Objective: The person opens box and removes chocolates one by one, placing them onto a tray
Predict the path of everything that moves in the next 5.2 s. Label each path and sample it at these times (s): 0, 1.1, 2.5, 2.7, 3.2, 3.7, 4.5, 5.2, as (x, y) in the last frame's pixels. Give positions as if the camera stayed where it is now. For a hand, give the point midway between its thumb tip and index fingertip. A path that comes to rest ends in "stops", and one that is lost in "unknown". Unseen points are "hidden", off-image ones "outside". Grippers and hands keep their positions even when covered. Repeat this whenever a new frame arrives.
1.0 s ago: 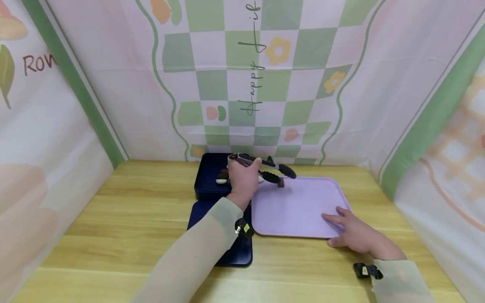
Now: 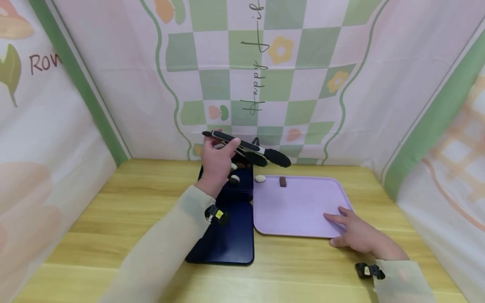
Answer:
black kitchen tongs: (247, 148) (208, 156) (200, 160) (200, 160) (194, 157) (191, 158) (212, 157) (273, 168)
round white chocolate: (223, 180) (223, 180) (216, 181) (217, 181) (224, 177) (226, 172) (246, 168) hidden
left hand: (240, 134) (211, 143) (208, 150) (207, 151) (196, 146) (188, 149) (210, 148) (275, 163)

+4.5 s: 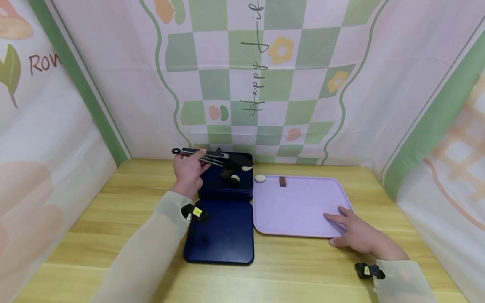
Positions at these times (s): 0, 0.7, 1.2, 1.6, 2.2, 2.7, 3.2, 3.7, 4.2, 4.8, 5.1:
black kitchen tongs: (212, 157) (273, 168) (287, 174) (291, 176) (294, 169) (263, 154) (228, 154) (217, 158) (219, 161) stops
round white chocolate: (246, 168) hidden hidden (302, 184) stops
left hand: (210, 148) (274, 163) (294, 171) (297, 171) (295, 159) (263, 143) (229, 141) (220, 148) (220, 152) (221, 155) (222, 155)

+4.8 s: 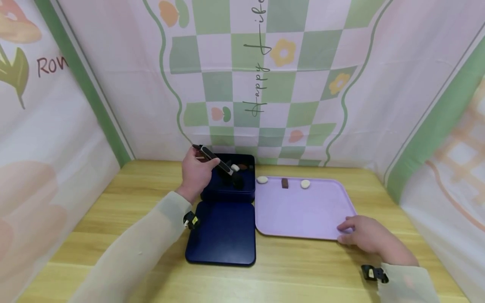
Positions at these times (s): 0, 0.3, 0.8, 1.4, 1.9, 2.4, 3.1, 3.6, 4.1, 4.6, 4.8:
black kitchen tongs: (219, 164) (220, 164) (214, 161) (216, 156) (276, 165) (308, 172) (313, 171) (291, 152) (247, 144) (225, 152) (225, 157)
dark oval chocolate: (237, 184) (237, 184) (237, 181) (252, 167) (291, 175) (328, 183) (332, 187) stops
left hand: (223, 155) (224, 156) (216, 152) (214, 147) (273, 157) (310, 165) (312, 161) (286, 140) (250, 131) (232, 138) (234, 143)

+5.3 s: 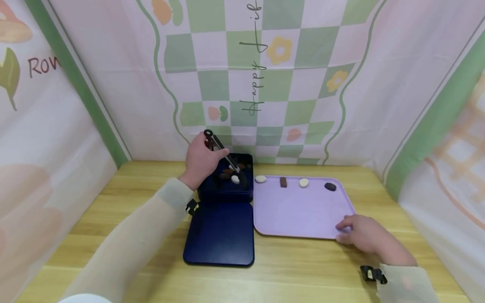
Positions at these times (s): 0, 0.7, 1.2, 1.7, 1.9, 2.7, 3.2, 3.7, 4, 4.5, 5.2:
black kitchen tongs: (224, 153) (226, 151) (215, 160) (211, 160) (217, 156) (221, 159) (222, 160) (213, 154) (224, 148) (258, 167) (263, 177)
oval white chocolate: (235, 179) (235, 179) (235, 179) (235, 179) (235, 179) (235, 179) (234, 179) (235, 173) (249, 168) (266, 185) (262, 193)
left hand: (231, 148) (238, 155) (224, 154) (221, 151) (223, 149) (229, 152) (230, 151) (214, 143) (225, 138) (266, 157) (274, 168)

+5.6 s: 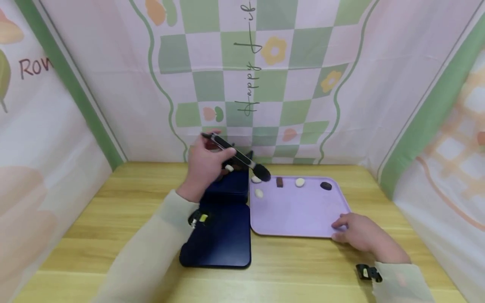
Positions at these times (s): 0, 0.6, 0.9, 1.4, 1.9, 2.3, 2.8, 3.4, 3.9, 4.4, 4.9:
black kitchen tongs: (236, 156) (204, 154) (201, 160) (199, 163) (196, 162) (193, 161) (206, 157) (255, 170) (266, 179) (263, 171) (211, 145)
dark rounded chocolate: (217, 178) (217, 178) (217, 178) (217, 178) (215, 178) (223, 174) (240, 169) (273, 184) (282, 192) stops
left hand: (239, 142) (206, 141) (205, 148) (205, 152) (200, 153) (194, 153) (204, 150) (256, 162) (271, 173) (261, 160) (210, 135)

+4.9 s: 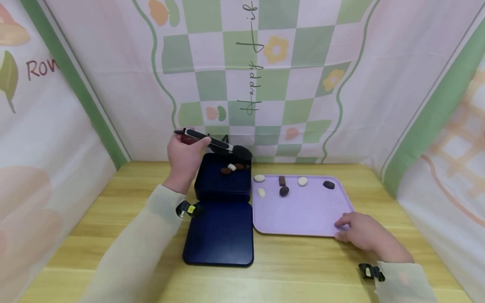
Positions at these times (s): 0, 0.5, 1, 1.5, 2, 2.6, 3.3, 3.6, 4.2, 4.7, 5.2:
black kitchen tongs: (214, 144) (209, 156) (211, 161) (213, 168) (212, 172) (207, 172) (203, 169) (210, 166) (264, 176) (293, 192) (295, 198)
oval brown chocolate: (225, 171) (225, 171) (225, 171) (225, 171) (225, 171) (223, 170) (226, 169) (243, 170) (286, 172) (304, 187) (304, 192)
left hand: (213, 134) (207, 147) (214, 154) (216, 161) (213, 167) (211, 170) (205, 167) (210, 164) (267, 176) (300, 192) (302, 196)

